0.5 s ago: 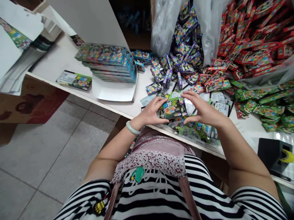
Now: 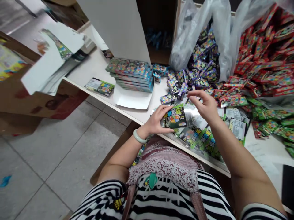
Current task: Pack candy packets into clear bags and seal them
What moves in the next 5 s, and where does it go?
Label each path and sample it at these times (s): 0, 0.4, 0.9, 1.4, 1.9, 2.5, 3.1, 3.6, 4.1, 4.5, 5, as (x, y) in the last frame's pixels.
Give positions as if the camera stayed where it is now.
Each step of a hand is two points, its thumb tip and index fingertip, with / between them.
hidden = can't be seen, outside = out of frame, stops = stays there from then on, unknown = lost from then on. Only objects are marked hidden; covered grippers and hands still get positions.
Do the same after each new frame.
clear bag with green and black printed card: (175, 116) (153, 116) (154, 111) (175, 117) (174, 118) (175, 123) (173, 120) (174, 123) (175, 119) (178, 135) (177, 140)
blue candy packet: hidden (157, 71) (180, 88) (193, 110) (190, 118) (191, 123) (189, 119) (189, 125) (186, 113) (186, 116) (188, 122)
left hand: (174, 133)/(174, 106) (156, 135)/(149, 104) (157, 126)/(150, 101) (174, 132)/(174, 107) (174, 133)/(173, 109) (173, 136)/(174, 110) (171, 133)/(172, 108) (171, 135)/(174, 111) (176, 132)/(173, 108) (182, 127)/(179, 115) (179, 128)/(178, 121)
right hand: (187, 97)/(184, 95) (156, 77)/(157, 75) (183, 93)/(186, 93) (196, 117)/(201, 101) (195, 124)/(193, 109) (195, 126)/(193, 115) (188, 122)/(186, 109) (187, 126)/(185, 116) (188, 119)/(186, 107) (195, 119)/(188, 112) (198, 130)/(193, 129)

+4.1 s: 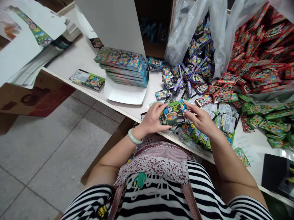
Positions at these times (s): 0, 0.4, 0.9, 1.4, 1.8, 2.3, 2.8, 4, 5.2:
clear bag with green and black printed card: (171, 114) (174, 130) (173, 135) (174, 131) (174, 136) (174, 137) (176, 138) (173, 137) (173, 137)
blue candy packet: (182, 108) (182, 111) (184, 118) (178, 111) (177, 119) (177, 121) (182, 124) hidden hidden
left hand: (172, 128)/(170, 104) (178, 122)/(175, 111) (175, 124)/(174, 117) (175, 121)/(172, 107) (175, 130)/(172, 115) (174, 131)/(175, 120) (173, 133)/(173, 121) (175, 120)/(173, 120) (175, 126)/(178, 124)
right hand: (184, 114)/(181, 103) (190, 115)/(184, 107) (194, 124)/(189, 124) (182, 123)/(183, 112) (181, 127)/(180, 122) (183, 126)/(183, 120) (188, 128)/(191, 125) (179, 122)/(183, 123) (181, 120)/(186, 123)

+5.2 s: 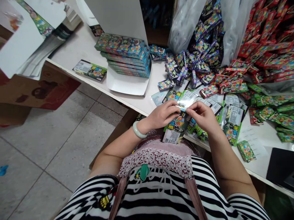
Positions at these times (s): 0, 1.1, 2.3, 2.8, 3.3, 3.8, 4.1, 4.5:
left hand: (177, 115)/(181, 113) (179, 113)/(180, 110) (181, 114)/(179, 110) (182, 114)/(179, 111) (178, 111)/(175, 109) (178, 111)/(178, 109) (176, 111)/(175, 108) (176, 108)/(173, 106)
right hand: (184, 109)/(189, 112) (186, 105)/(189, 109) (184, 105)/(189, 107) (183, 107)/(189, 111) (188, 113)/(190, 114) (187, 113)/(190, 114) (186, 113)/(188, 113) (182, 112)/(178, 108)

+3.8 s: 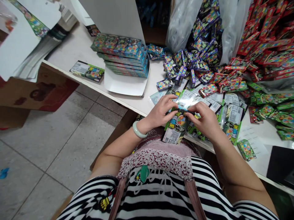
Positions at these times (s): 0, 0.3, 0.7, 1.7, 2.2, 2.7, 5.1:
left hand: (176, 111)/(177, 109) (175, 111)/(173, 109) (175, 109)/(172, 107) (172, 111)/(172, 113) (169, 112)/(168, 113) (169, 111)/(169, 112) (172, 114)/(172, 110)
right hand: (186, 113)/(189, 114) (185, 113)/(187, 114) (181, 112)/(177, 108) (179, 116)/(175, 113) stops

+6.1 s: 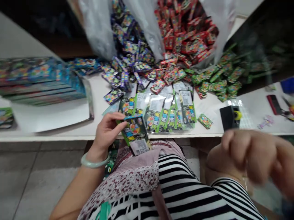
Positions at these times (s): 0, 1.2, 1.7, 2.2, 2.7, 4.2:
clear bag with green and black printed card: (136, 134) (141, 140) (138, 141) (138, 137) outside outside
left hand: (127, 122)/(121, 119) (139, 125)/(136, 124) (139, 124)/(133, 122) (136, 130)/(133, 121) outside (143, 106)/(147, 102)

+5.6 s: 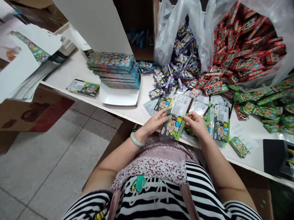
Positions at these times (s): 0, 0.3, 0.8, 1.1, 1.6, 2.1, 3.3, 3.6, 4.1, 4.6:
clear bag with green and black printed card: (176, 117) (178, 125) (176, 133) (175, 133) (175, 133) (177, 133) (183, 131) (178, 132) (175, 132) (177, 132)
left hand: (170, 116)/(173, 111) (174, 112)/(175, 100) (171, 114)/(171, 115) (173, 117)/(173, 114) (175, 116)/(172, 118) (174, 120)/(175, 118) (180, 117)/(178, 115) (178, 117)/(176, 118) (179, 116)/(175, 116) (180, 117)/(179, 111)
right hand: (182, 118)/(187, 119) (188, 119)/(193, 110) (188, 120)/(187, 119) (188, 118)/(189, 115) (184, 116)/(187, 118) (185, 120)/(185, 119) (242, 122)/(242, 126) (180, 116)/(183, 117) (174, 113)/(181, 115) (177, 110)/(177, 111)

